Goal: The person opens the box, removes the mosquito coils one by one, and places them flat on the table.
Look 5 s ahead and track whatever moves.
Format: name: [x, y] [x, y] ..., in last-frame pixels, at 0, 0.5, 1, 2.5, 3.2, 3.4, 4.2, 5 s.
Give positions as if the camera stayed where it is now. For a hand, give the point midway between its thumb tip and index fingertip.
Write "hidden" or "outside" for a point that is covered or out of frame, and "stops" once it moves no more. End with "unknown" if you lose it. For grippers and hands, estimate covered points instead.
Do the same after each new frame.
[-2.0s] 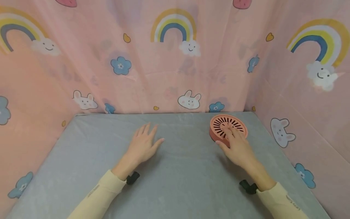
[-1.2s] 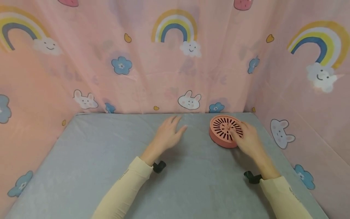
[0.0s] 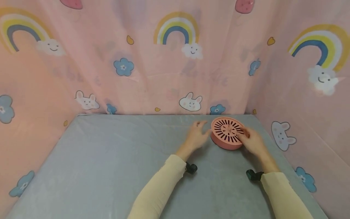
round pink box base: [227, 137] [228, 137] [228, 136] [200, 132] [182, 132] [179, 133] [172, 139] [172, 140]
pink slotted lid: [228, 130] [228, 131] [228, 130] [200, 125] [182, 126] [179, 126] [172, 133] [171, 134]
left hand: [213, 124] [219, 128] [220, 128] [191, 123] [174, 124] [170, 124] [163, 132] [162, 133]
right hand: [243, 129] [244, 129] [243, 129] [216, 125] [199, 125] [195, 125] [188, 132] [191, 128]

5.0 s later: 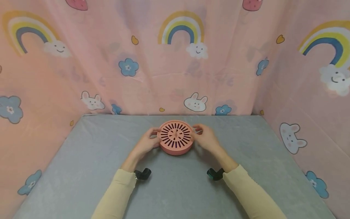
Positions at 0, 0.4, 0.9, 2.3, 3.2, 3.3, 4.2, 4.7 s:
pink slotted lid: [176, 135] [176, 135] [175, 135] [175, 134] [185, 133] [188, 134] [205, 122] [203, 124]
right hand: [196, 129] [189, 126] [179, 126] [178, 128] [189, 127] [191, 127] [210, 116] [209, 117]

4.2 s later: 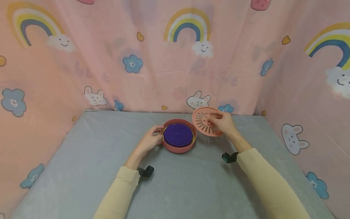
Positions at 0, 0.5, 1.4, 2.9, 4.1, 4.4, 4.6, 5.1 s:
right hand: [213, 115] [212, 116] [209, 120] [198, 120] [181, 124] [180, 126] stops

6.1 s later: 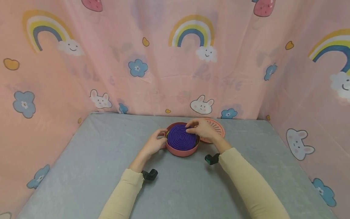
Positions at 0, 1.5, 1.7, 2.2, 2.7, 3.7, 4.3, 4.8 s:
purple mosquito coil: [182, 137] [215, 133] [221, 134] [233, 134] [239, 134] [238, 138] stops
right hand: [191, 129] [227, 126] [232, 127] [245, 129] [251, 130] [255, 136] [242, 131] [223, 132]

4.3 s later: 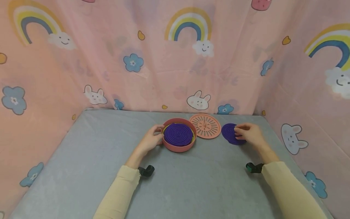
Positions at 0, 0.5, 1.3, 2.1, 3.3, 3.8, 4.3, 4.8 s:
right hand: [239, 127] [219, 128] [201, 124] [187, 124] [181, 127] [181, 127] [185, 126] [187, 124]

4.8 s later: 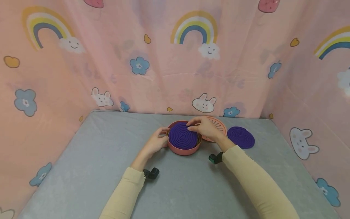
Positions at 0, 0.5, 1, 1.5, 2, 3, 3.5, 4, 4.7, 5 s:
purple mosquito coil: [183, 136] [188, 133] [201, 131] [214, 134] [228, 135] [265, 146] hidden hidden [269, 154] [269, 154]
right hand: [192, 127] [200, 123] [213, 123] [225, 125] [240, 127] [278, 142] unknown

